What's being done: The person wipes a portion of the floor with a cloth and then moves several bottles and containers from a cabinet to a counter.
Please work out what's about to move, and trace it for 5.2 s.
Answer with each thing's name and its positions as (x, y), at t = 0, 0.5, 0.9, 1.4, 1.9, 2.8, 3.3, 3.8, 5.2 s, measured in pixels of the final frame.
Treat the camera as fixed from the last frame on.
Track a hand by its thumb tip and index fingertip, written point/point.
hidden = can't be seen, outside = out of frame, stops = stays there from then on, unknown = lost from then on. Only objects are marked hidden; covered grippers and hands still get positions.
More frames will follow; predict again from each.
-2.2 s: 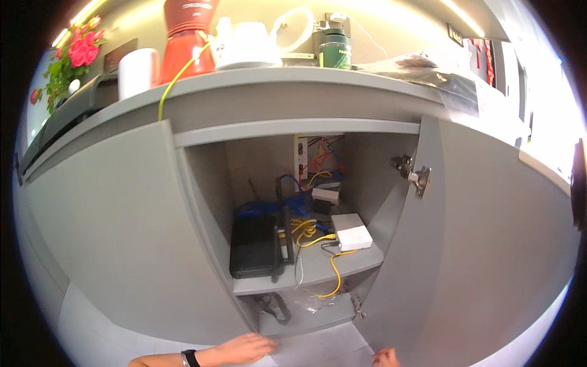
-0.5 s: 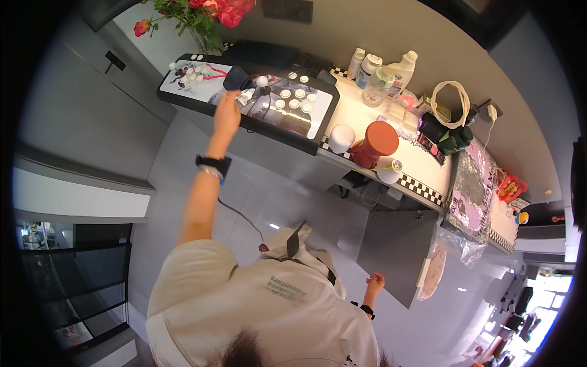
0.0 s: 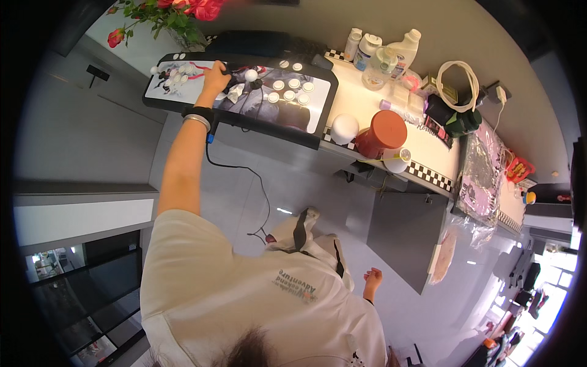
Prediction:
dark navy cloth: (230, 76) (248, 99) (371, 213) (383, 237) (383, 241) (385, 247) (387, 238) (371, 243) (338, 219)
left hand: (229, 74)/(222, 69) (235, 111)/(228, 104) (355, 210)/(361, 197) (381, 249)/(384, 227) (384, 229)/(385, 230) (382, 248)/(384, 233) (366, 258)/(381, 241) (250, 217)/(252, 216) (333, 218)/(343, 217)
right hand: (372, 272)/(371, 269) (385, 249)/(385, 246) (381, 224)/(391, 202) (390, 240)/(391, 239) (400, 246)/(401, 241) (422, 235)/(422, 234) (381, 243)/(376, 233) (369, 243)/(373, 238) (339, 219)/(336, 224)

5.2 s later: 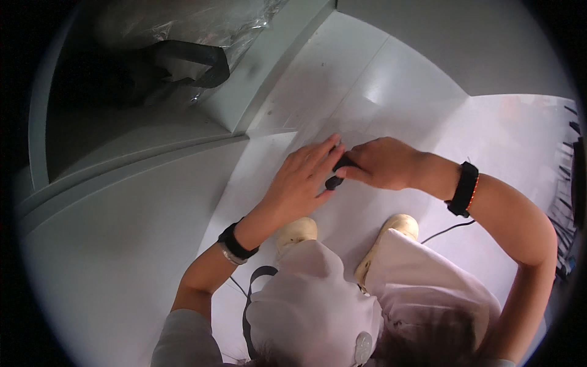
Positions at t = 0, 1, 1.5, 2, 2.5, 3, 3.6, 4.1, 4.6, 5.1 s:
dark navy cloth: (342, 168) (395, 74) (384, 75) (379, 88) (382, 91) (398, 87) (388, 106) (403, 84) (397, 102) (382, 124)
left hand: (331, 182)/(340, 148) (380, 84)/(388, 70) (370, 76)/(369, 61) (363, 94)/(361, 83) (368, 93)/(367, 81) (386, 81)/(382, 77) (376, 112)/(373, 98) (386, 83)/(386, 74) (385, 105)/(382, 93) (367, 131)/(367, 113)
right hand: (340, 170)/(357, 171) (391, 84)/(389, 73) (363, 86)/(358, 67) (362, 96)/(359, 84) (368, 98)/(365, 83) (380, 93)/(377, 79) (374, 115)/(372, 102) (388, 87)/(384, 74) (382, 109)/(379, 94) (368, 133)/(364, 117)

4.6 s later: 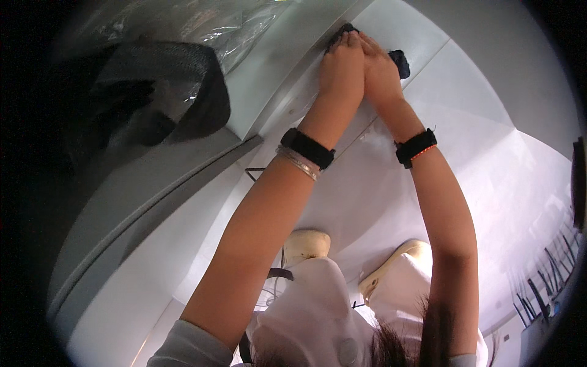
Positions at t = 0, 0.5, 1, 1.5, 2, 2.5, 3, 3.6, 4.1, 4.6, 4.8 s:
dark navy cloth: (372, 50) (350, 76) (347, 78) (369, 60) (377, 52) (336, 79) (324, 104) (315, 112) (323, 109) (322, 104) (321, 109)
left hand: (353, 51)/(351, 38) (328, 83)/(330, 60) (327, 85)/(328, 62) (352, 61)/(353, 47) (358, 49)/(361, 35) (311, 95)/(314, 66) (306, 124)/(311, 93) (294, 129)/(295, 98) (301, 124)/(307, 93) (298, 116)/(303, 87) (297, 119)/(306, 91)
right hand: (352, 58)/(347, 39) (330, 87)/(326, 66) (331, 87)/(325, 69) (348, 66)/(346, 50) (357, 53)/(353, 39) (322, 90)/(315, 74) (325, 117)/(312, 101) (308, 123)/(298, 104) (315, 117)/(308, 102) stops

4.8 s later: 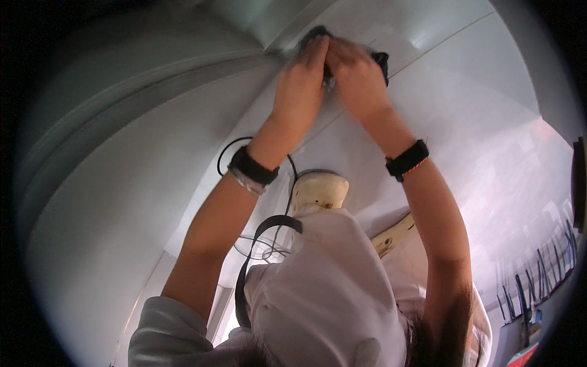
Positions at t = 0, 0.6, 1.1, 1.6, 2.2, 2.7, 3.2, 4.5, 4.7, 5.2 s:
dark navy cloth: (344, 59) (336, 85) (341, 37) (341, 110) (304, 86) (337, 104) (392, 112) (385, 57) (383, 49) (397, 66)
left hand: (314, 70)/(328, 37) (305, 102)/(310, 71) (308, 53)/(318, 24) (310, 137)/(312, 109) (286, 105)/(292, 78) (321, 130)/(328, 111) (366, 139)/(368, 131) (370, 71)/(380, 63) (368, 63)/(379, 55) (379, 83)/(392, 72)
right hand: (335, 64)/(328, 48) (328, 94)/(316, 79) (340, 44)/(322, 31) (336, 120)/(320, 108) (324, 68)/(305, 61) (359, 99)/(335, 88) (407, 112)/(386, 98) (400, 55)/(392, 44) (399, 46)/(389, 37) (411, 69)/(401, 58)

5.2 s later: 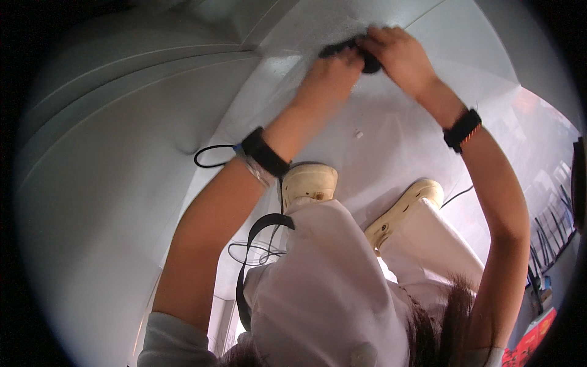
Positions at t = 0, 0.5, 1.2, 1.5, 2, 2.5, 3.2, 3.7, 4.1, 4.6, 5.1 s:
dark navy cloth: (361, 54) (387, 35) (382, 6) outside (383, 5) (391, 68) (408, 124) (460, 46) (449, 4) (439, 18) (427, 19)
left hand: (347, 73)/(358, 61) (372, 49)/(382, 40) (368, 9)/(381, 5) outside (373, 15)/(384, 11) (381, 81)/(391, 71) (383, 137)/(399, 128) (433, 42)/(451, 39) outside (419, 9)/(441, 13) (409, 17)/(428, 15)
right hand: (375, 55)/(365, 46) (409, 39)/(394, 29) (401, 13)/(393, 8) outside (399, 9)/(392, 3) (410, 68)/(404, 61) (429, 127)/(414, 116) (478, 59)/(469, 46) (463, 21)/(458, 10) (452, 41)/(447, 12) (440, 40)/(431, 10)

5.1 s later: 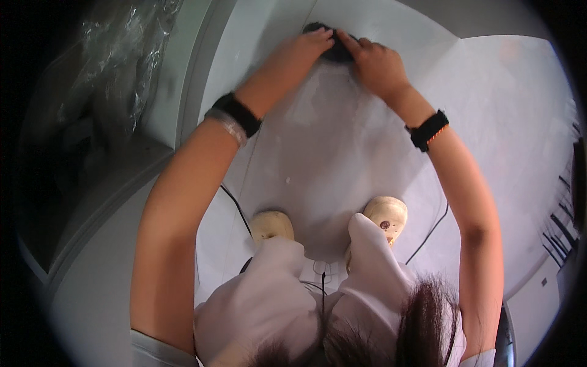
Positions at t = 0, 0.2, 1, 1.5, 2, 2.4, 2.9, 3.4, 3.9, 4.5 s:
dark navy cloth: (334, 45) (333, 58) (317, 121) (373, 70) (417, 65) (379, 118) (301, 135) (281, 165) (281, 155) (257, 157)
left hand: (309, 52)/(331, 41) (309, 65)/(331, 52) (298, 130)/(314, 115) (343, 84)/(360, 71) (395, 63)/(401, 62) (360, 118)/(377, 112) (277, 140)/(294, 132) (254, 192)/(262, 174) (220, 266)/(218, 253) (240, 180)/(246, 164)
right hand: (360, 62)/(339, 32) (358, 71)/(340, 43) (342, 139)/(323, 108) (404, 79)/(373, 56) (430, 84)/(420, 51) (394, 146)/(392, 108) (332, 145)/(308, 119) (314, 160)/(283, 145) (313, 155)/(288, 138) (289, 152)/(273, 149)

